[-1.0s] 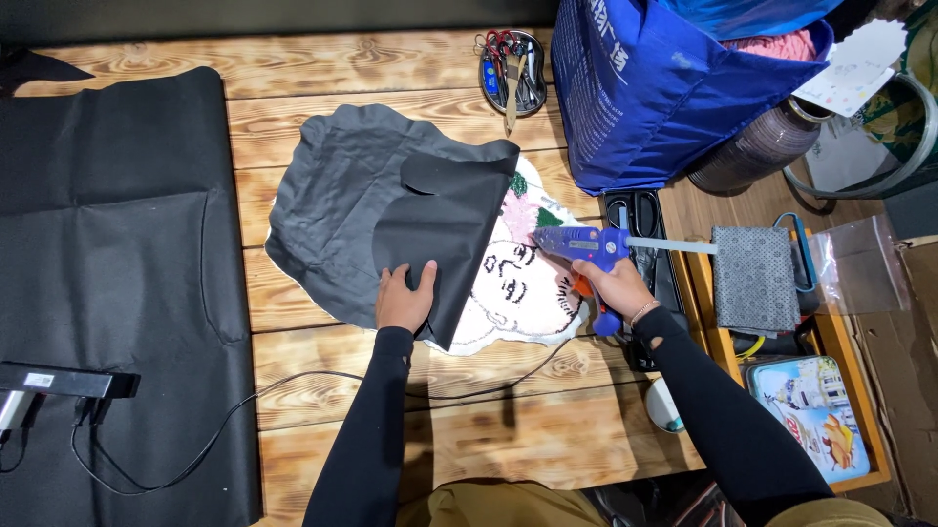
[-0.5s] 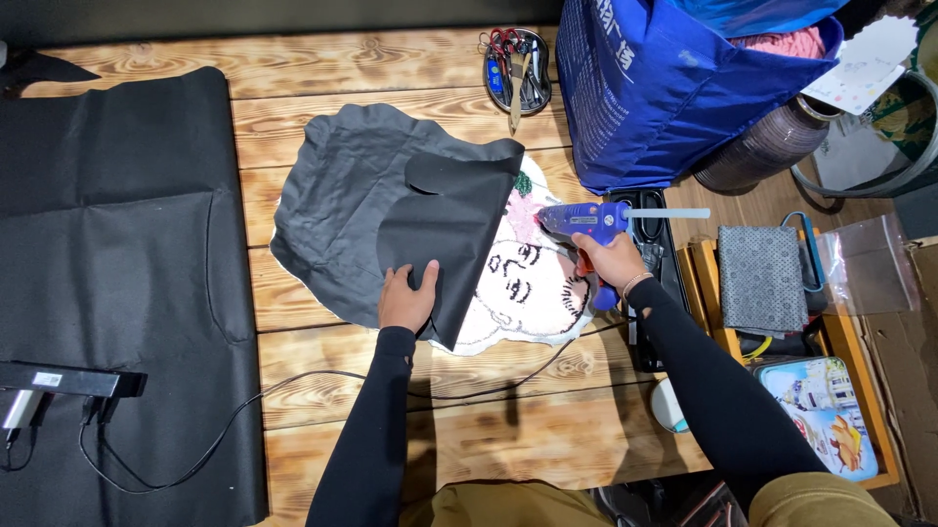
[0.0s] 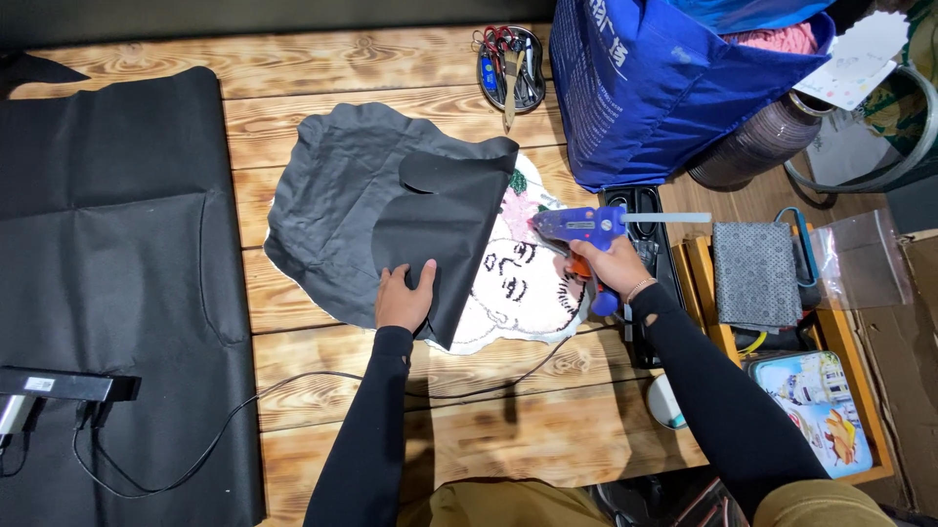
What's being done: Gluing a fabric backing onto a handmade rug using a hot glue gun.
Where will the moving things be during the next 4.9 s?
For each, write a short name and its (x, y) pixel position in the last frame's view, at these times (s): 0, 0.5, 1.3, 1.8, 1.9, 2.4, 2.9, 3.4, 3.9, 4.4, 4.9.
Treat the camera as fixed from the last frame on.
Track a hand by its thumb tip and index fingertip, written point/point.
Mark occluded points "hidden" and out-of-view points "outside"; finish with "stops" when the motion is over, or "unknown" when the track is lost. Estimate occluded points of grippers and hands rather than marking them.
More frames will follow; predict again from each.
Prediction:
blue hot glue gun: (589, 228) (598, 233) (601, 243) (599, 250) (599, 251) (602, 254) (596, 232) (598, 243) (600, 249) (584, 249) (568, 254)
right hand: (574, 242)/(573, 246) (582, 248)/(587, 268) (586, 260)/(585, 269) (581, 266)/(586, 285) (584, 267)/(589, 288) (586, 270)/(590, 294) (581, 247)/(581, 259) (585, 259)/(583, 269) (585, 265)/(590, 283) (572, 267)/(571, 271) (554, 271)/(563, 293)

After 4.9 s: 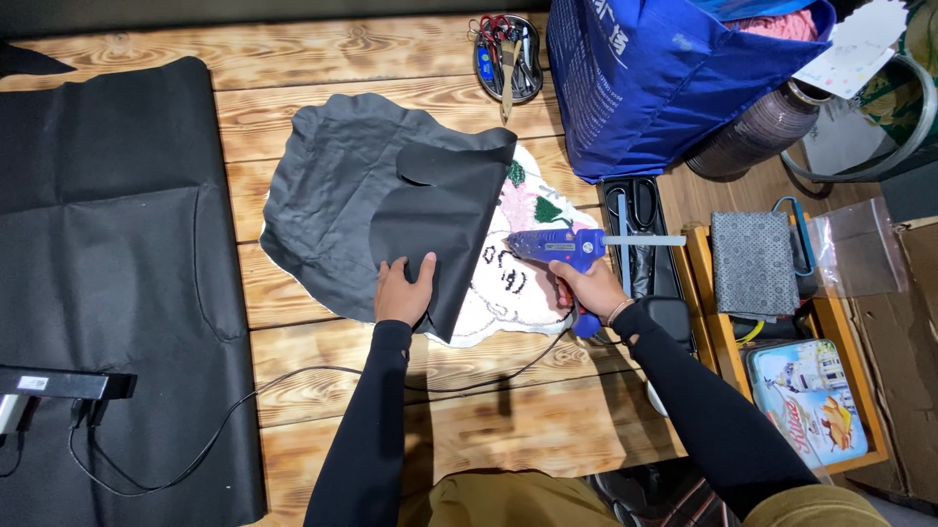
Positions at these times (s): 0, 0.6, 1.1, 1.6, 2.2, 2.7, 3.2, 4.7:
blue hot glue gun: (566, 247) (564, 266) (555, 250) (555, 270) (561, 292) (569, 310) (567, 291) (569, 333)
left hand: (432, 256)/(402, 259) (431, 257)/(401, 259) (430, 257)/(401, 260) (430, 258)/(402, 260) (431, 258)/(401, 262) (431, 260)/(403, 263) (431, 261)/(403, 264) (413, 274)/(381, 267)
right hand: (552, 264)/(561, 286) (550, 283)/(556, 301) (539, 265)/(542, 283) (542, 285)/(549, 306) (545, 307)/(556, 330) (555, 324)/(555, 337) (550, 306)/(553, 321) (554, 349)/(559, 366)

